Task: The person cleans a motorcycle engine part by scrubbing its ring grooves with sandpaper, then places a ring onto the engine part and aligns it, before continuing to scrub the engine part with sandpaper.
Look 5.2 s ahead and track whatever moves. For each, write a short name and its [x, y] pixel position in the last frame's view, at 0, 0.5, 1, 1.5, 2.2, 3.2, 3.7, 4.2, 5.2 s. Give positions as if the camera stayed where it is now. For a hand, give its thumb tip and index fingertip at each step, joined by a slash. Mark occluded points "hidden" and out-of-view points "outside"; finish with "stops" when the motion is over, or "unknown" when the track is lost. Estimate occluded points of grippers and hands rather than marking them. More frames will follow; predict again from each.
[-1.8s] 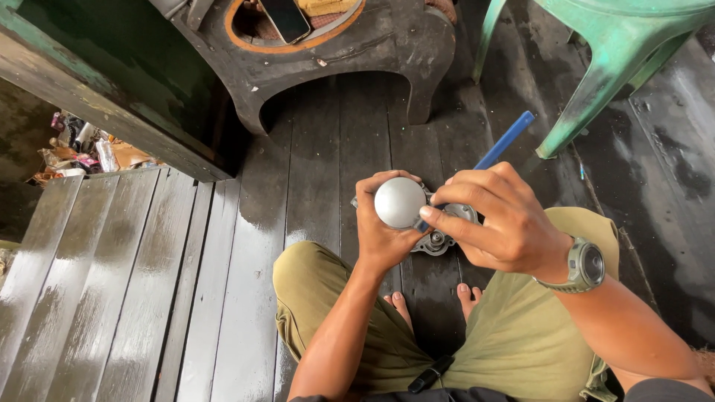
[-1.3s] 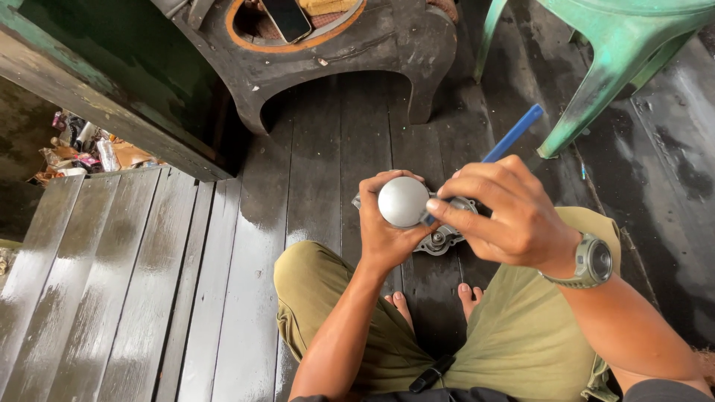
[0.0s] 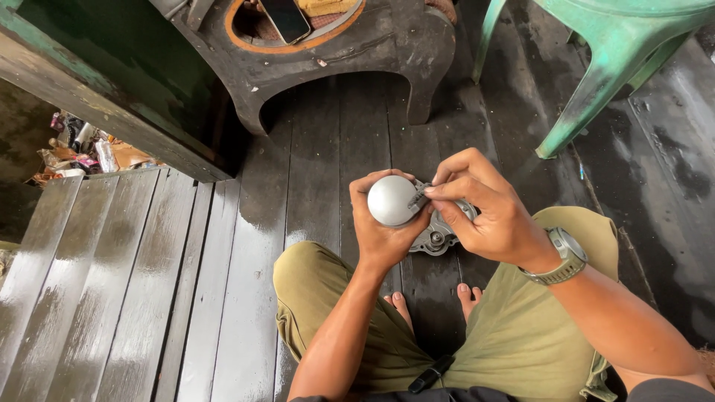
blue toothbrush: hidden [506, 171] [515, 176] [513, 179] [513, 178] [512, 162] [517, 162] [524, 167] [533, 162]
small gray sandpaper piece: [418, 199] [423, 188] [419, 195] [413, 209] [411, 212] [423, 212] [423, 206] [422, 205] [433, 198]
right hand: [436, 195]/[428, 194] [442, 187]/[430, 183] [437, 193]/[430, 196] [432, 203]/[423, 205] [432, 201]/[419, 207] [440, 204]/[431, 202] [440, 203]/[435, 202] [440, 203]/[436, 204] [451, 194]/[443, 192]

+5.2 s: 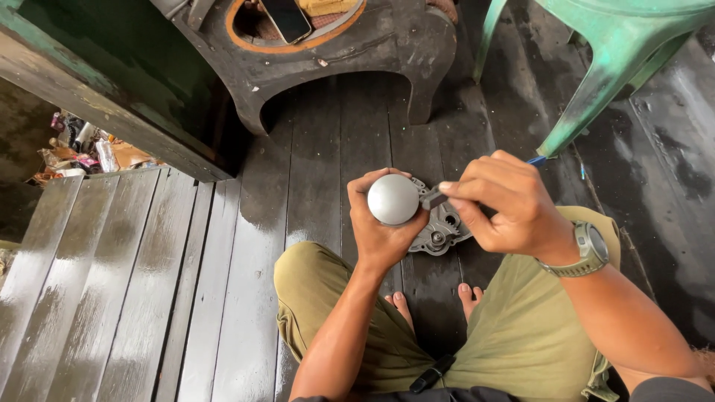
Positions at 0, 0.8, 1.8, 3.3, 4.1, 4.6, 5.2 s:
blue toothbrush: [533, 162] [530, 164] [518, 170] [523, 159] [478, 175] [475, 170] [487, 139]
small gray sandpaper piece: [432, 199] [424, 197] [420, 220] [423, 211] [426, 195] [432, 196] [433, 200]
left hand: [428, 205]/[385, 174] [430, 205]/[384, 175] [434, 207]/[390, 176] [435, 204]/[386, 173] [437, 204]/[385, 166] [441, 210]/[403, 167] [442, 226]/[404, 167]
right hand: [451, 195]/[443, 193] [443, 194]/[435, 195] [439, 213]/[432, 214] [435, 209]/[430, 201] [441, 191]/[427, 185] [450, 181]/[433, 183] [443, 194]/[429, 196]

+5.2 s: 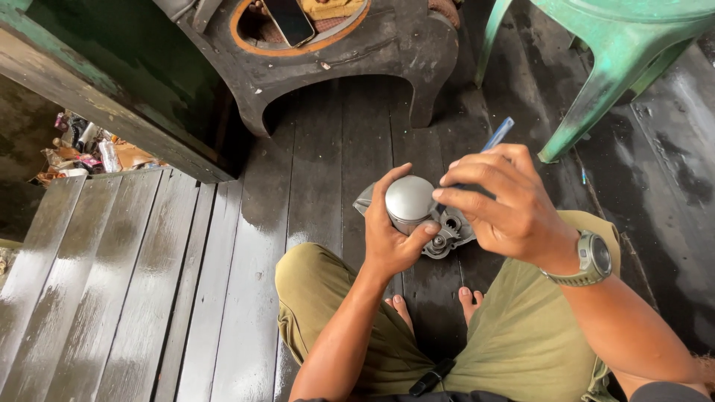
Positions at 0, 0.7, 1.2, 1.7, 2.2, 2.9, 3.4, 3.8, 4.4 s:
silver engine piston: [410, 202] [410, 204] [414, 206] [418, 201] [429, 173] [450, 152] [449, 163] [427, 139] [439, 141]
blue toothbrush: [492, 142] [493, 139] [490, 140] [491, 145] [541, 93] [557, 88] [566, 99] [451, 176] [475, 174]
small gray sandpaper piece: [437, 202] [436, 202] [435, 203] [443, 208] [472, 176] [503, 161] [498, 167] hidden hidden
left hand: [444, 228]/[407, 168] [431, 229]/[408, 170] [415, 223]/[411, 168] [410, 213]/[414, 166] [431, 175]/[436, 123] [471, 150]/[467, 108] [458, 153]/[464, 117] [450, 151]/[437, 98] [473, 169]/[452, 102]
right hand: [446, 196]/[433, 198] [449, 190]/[438, 191] [447, 193]/[436, 194] [457, 203]/[443, 202] [492, 171]/[475, 168] [506, 150]/[509, 147] [506, 161]/[507, 154] [443, 184]/[441, 171] [424, 194]/[424, 183]

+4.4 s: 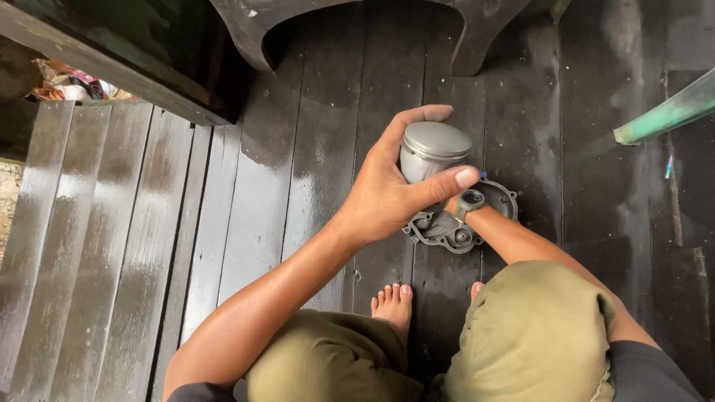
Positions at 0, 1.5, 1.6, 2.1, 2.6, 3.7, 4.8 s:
silver engine piston: [433, 154] [433, 203] [431, 198] [432, 210] [437, 233] [414, 216] [416, 215]
blue toothbrush: [483, 175] [546, 208] [545, 209] [539, 194] [489, 187] [498, 211] [494, 230]
thin metal piston ring: hidden [456, 173] [456, 173] [491, 190] [445, 209] [416, 194] [414, 195]
left hand: [468, 184]/[447, 114] [447, 228]/[437, 173] [444, 224]/[436, 168] [444, 234]/[434, 170] [436, 243]/[444, 205] [382, 196]/[420, 168] [383, 210]/[402, 179]
right hand: [431, 197]/[430, 185] [491, 184]/[487, 179] [491, 189]/[487, 185] [510, 158]/[498, 159] [437, 195]/[433, 194] [442, 205]/[436, 205] [449, 204]/[439, 206]

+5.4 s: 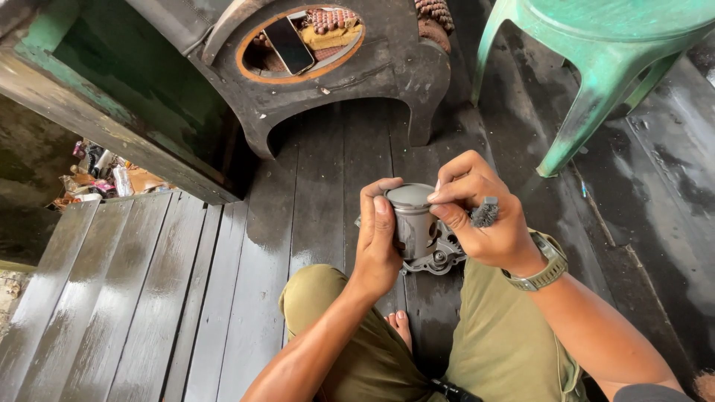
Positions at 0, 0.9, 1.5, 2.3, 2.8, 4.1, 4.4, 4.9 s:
silver engine piston: [413, 219] [412, 215] [404, 205] [436, 219] [445, 224] [454, 204] [454, 199] [448, 208]
blue toothbrush: [480, 216] [473, 229] [473, 228] [474, 226] [484, 215] [481, 192] [492, 189] [490, 232]
thin metal piston ring: [411, 197] [410, 201] [401, 191] [427, 197] [430, 201] [430, 186] [434, 179] [441, 188]
left hand: [385, 206]/[407, 184] [384, 203]/[394, 186] [376, 199]/[382, 184] [399, 206]/[410, 191] [406, 211]/[407, 207] [408, 207]/[413, 198] [406, 205]/[412, 189] [456, 248]/[413, 170]
right hand: [435, 201]/[431, 200] [423, 211]/[432, 204] [402, 236]/[408, 187] [432, 226]/[436, 180] [438, 210]/[441, 181] [456, 190]/[442, 168] [437, 190]/[451, 159] [428, 228]/[467, 166]

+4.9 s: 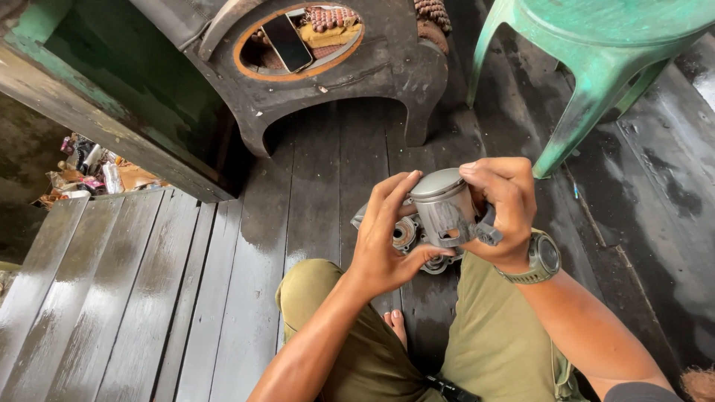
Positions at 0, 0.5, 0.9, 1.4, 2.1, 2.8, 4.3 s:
silver engine piston: [445, 208] [445, 211] [444, 208] [426, 203] [390, 194] [386, 201] [380, 207]
blue toothbrush: [486, 231] [485, 233] [480, 232] [453, 225] [465, 196] [478, 164] [452, 173]
small gray sandpaper piece: hidden hidden hidden hidden [420, 154] [401, 200] [403, 196]
thin metal piston ring: [438, 188] [440, 191] [440, 187] [416, 188] [388, 184] [386, 200] [380, 207]
left hand: [452, 247]/[411, 170] [451, 254]/[415, 176] [449, 245]/[408, 171] [407, 212]/[386, 169] [419, 200]/[385, 160] [426, 218]/[381, 171] [418, 217]/[375, 180]
right hand: [425, 227]/[464, 166] [427, 216]/[461, 172] [433, 203]/[465, 174] [416, 194]/[438, 166] [444, 159]/[432, 148] [418, 195]/[405, 188] [422, 185]/[411, 191]

